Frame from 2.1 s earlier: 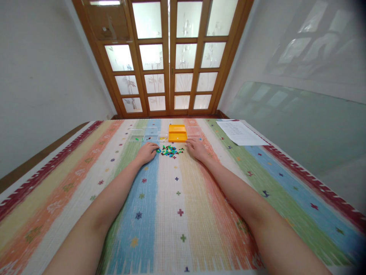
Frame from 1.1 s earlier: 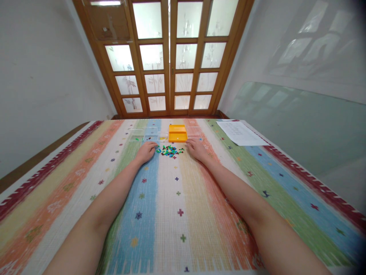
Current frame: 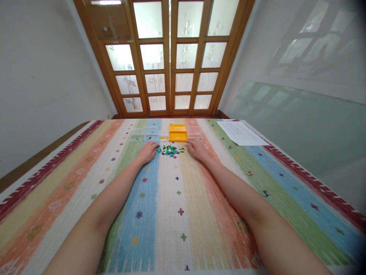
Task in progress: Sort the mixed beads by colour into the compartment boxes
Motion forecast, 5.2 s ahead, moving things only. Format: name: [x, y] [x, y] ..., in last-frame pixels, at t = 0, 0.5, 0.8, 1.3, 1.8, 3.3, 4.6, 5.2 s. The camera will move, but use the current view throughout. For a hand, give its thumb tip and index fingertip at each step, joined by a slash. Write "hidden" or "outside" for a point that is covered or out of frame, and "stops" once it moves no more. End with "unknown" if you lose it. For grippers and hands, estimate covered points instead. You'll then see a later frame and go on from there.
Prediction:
small red bead: hidden hidden [157, 149] [157, 149] [146, 139] hidden hidden hidden
left hand: [156, 149]/[160, 147] [157, 151]/[159, 151] [157, 151]/[159, 152] [157, 150]/[157, 151] [145, 142]/[147, 140] [148, 145]/[150, 142] [147, 145]/[148, 140] [158, 151]/[160, 151]

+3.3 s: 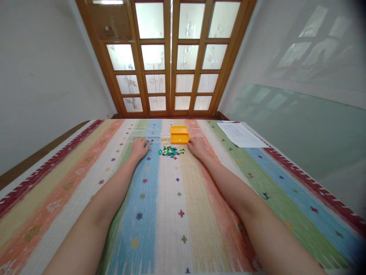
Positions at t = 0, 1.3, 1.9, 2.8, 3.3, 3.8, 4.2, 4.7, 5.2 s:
small green bead: hidden hidden hidden hidden [159, 150] [151, 142] [139, 138] hidden hidden
left hand: [148, 145]/[150, 142] [147, 146]/[148, 141] [158, 152]/[160, 152] [158, 152]/[159, 152] [159, 152]/[160, 152] [150, 144]/[150, 143] [138, 140]/[139, 137] [137, 142]/[137, 135] [157, 150]/[160, 149]
right hand: [189, 143]/[189, 143] [187, 146]/[187, 145] [187, 144]/[186, 140] [173, 160]/[170, 148] [174, 153]/[174, 146] stops

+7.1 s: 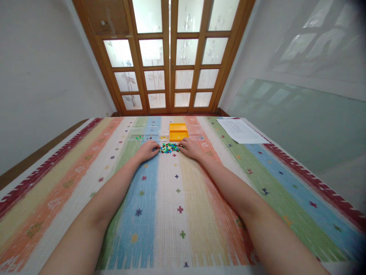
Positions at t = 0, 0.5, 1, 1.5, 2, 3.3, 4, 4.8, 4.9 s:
small red bead: hidden hidden [162, 150] [157, 144] [147, 137] hidden hidden hidden hidden
small green bead: hidden hidden hidden hidden hidden [158, 147] [141, 135] hidden hidden
left hand: [159, 150]/[161, 150] [162, 152]/[162, 152] [162, 153]/[163, 153] [158, 147]/[158, 145] [147, 138]/[147, 138] [158, 149]/[158, 149] [140, 137]/[141, 136] [135, 139]/[135, 133] [137, 139]/[138, 134]
right hand: [180, 148]/[178, 147] [178, 148]/[177, 148] [178, 149]/[177, 148] [178, 148]/[177, 148] [178, 149]/[177, 148] [178, 149]/[177, 148] [178, 148]/[177, 148] [174, 155]/[171, 154] [174, 155]/[170, 154]

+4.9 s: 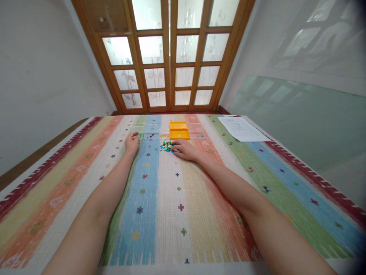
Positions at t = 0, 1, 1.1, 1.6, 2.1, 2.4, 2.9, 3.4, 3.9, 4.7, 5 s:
small blue bead: [173, 148] [196, 134] hidden hidden hidden hidden hidden hidden hidden hidden hidden
small green bead: hidden hidden hidden hidden [157, 149] [157, 148] [151, 138] [137, 134] hidden hidden hidden
left hand: [138, 138]/[138, 133] [147, 141]/[151, 140] [147, 141]/[151, 140] [150, 142]/[153, 141] [155, 150]/[159, 150] [156, 148]/[158, 148] [150, 140]/[153, 139] [136, 134]/[138, 133] [136, 135]/[135, 132] [151, 142]/[154, 141] [153, 143]/[155, 143]
right hand: [175, 153]/[171, 152] [199, 132]/[198, 133] [200, 132]/[199, 132] [183, 145]/[181, 146] [183, 145]/[182, 147] [182, 145]/[182, 147] [182, 145]/[181, 147] [181, 145]/[181, 147] [182, 145]/[181, 147] [164, 150]/[162, 149] [162, 149]/[160, 149]

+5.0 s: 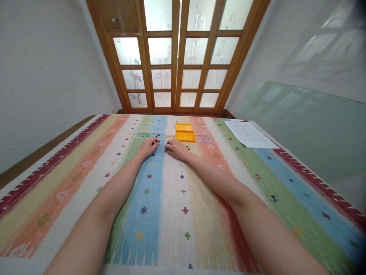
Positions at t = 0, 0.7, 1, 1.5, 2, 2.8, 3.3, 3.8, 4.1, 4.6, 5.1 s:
small white bead: hidden hidden hidden [166, 148] [179, 137] hidden hidden hidden hidden hidden hidden
right hand: [167, 150]/[165, 150] [166, 150]/[166, 151] [167, 151]/[165, 150] [167, 150]/[165, 150] [179, 138]/[178, 139] [174, 147]/[174, 146] [184, 137]/[182, 137] [187, 137]/[184, 137] [178, 149]/[175, 150] [177, 150]/[175, 150] [176, 152]/[173, 152]

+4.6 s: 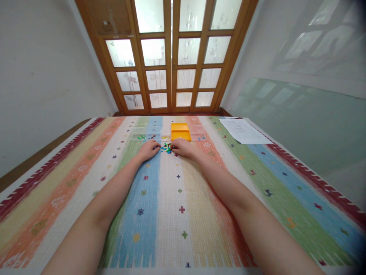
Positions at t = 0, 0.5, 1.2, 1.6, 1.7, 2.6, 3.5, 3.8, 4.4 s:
small blue bead: hidden [171, 149] [183, 136] [194, 135] [193, 135] hidden hidden hidden hidden
left hand: [159, 148]/[161, 148] [159, 148]/[161, 148] [159, 148]/[161, 148] [161, 147]/[162, 146] [162, 148]/[165, 146] [162, 150]/[168, 147] [152, 142]/[154, 141] [150, 140]/[151, 134] [152, 142]/[154, 135]
right hand: [173, 150]/[171, 150] [173, 152]/[170, 152] [184, 137]/[182, 136] [197, 133]/[197, 133] [197, 133]/[197, 133] [193, 133]/[192, 135] [188, 134]/[187, 136] [187, 135]/[185, 136] [172, 144]/[171, 144]

